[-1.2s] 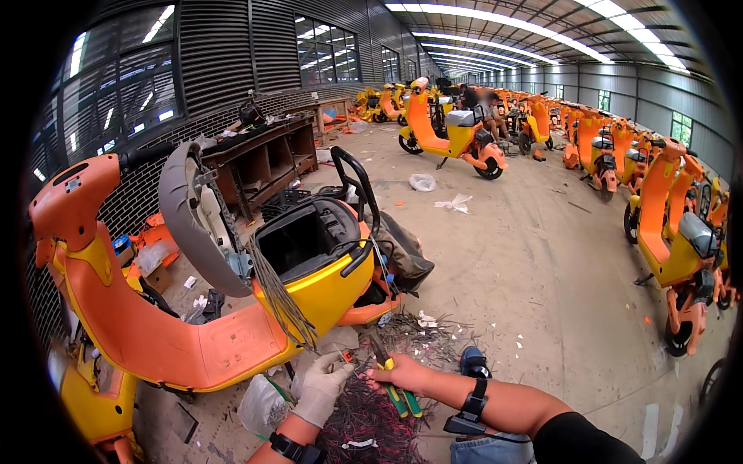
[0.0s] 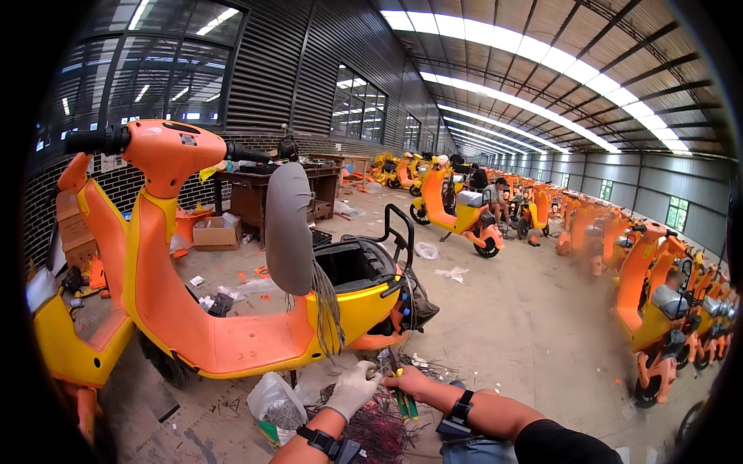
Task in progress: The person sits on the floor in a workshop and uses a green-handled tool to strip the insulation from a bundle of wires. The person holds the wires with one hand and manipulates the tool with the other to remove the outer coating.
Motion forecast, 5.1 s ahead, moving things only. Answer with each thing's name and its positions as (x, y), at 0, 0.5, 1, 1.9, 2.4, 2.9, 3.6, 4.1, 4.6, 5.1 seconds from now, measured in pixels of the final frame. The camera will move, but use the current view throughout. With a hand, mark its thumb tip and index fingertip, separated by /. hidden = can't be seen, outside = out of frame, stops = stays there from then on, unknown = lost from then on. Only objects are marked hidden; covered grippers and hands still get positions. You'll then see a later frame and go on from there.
green and yellow handled pliers: (401, 382) (333, 386) (295, 393) (340, 369) (359, 359) (389, 354) (380, 349) (375, 358) stops
thin gray wire: (378, 372) hidden hidden (318, 374) (345, 365) (370, 361) (364, 359) (361, 358) (354, 363) (351, 364)
left hand: (380, 375)/(372, 368) (386, 445)/(383, 441) (369, 434)/(360, 435) (321, 381)/(319, 377) (347, 376)/(343, 373) (366, 374)/(369, 376) (364, 370)/(368, 370) (365, 366)/(369, 364) (348, 374)/(349, 375) (352, 379)/(345, 380)
right hand: (381, 380)/(384, 378) (330, 398)/(334, 388) (291, 405)/(294, 397) (321, 365)/(323, 366) (347, 365)/(351, 361) (374, 347)/(377, 348) (367, 346)/(369, 344) (362, 353)/(363, 353) (360, 354)/(363, 353) (365, 348)/(370, 351)

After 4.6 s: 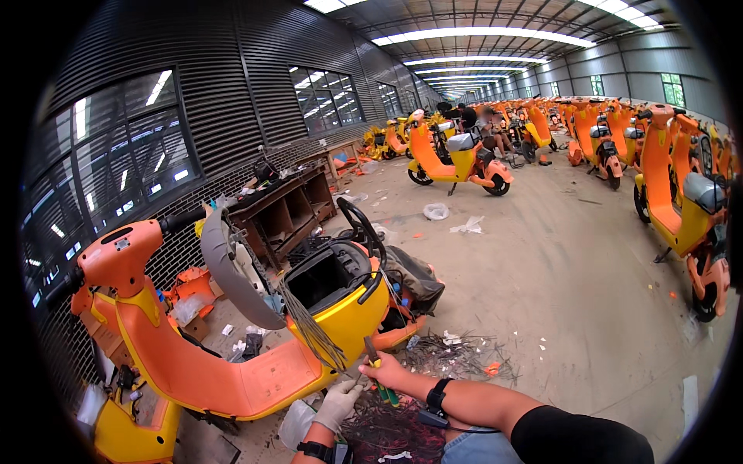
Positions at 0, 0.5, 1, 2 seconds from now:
green and yellow handled pliers: (377, 368) (376, 369) (384, 364) (412, 355)
thin gray wire: (359, 376) (352, 380) (363, 377) (368, 350)
left hand: (357, 388)/(361, 387) (351, 398)/(348, 398) (358, 397)/(361, 395) (356, 357)/(364, 359)
right hand: (358, 367)/(363, 365) (363, 359)/(372, 359) (370, 352)/(378, 357) (395, 354)/(398, 351)

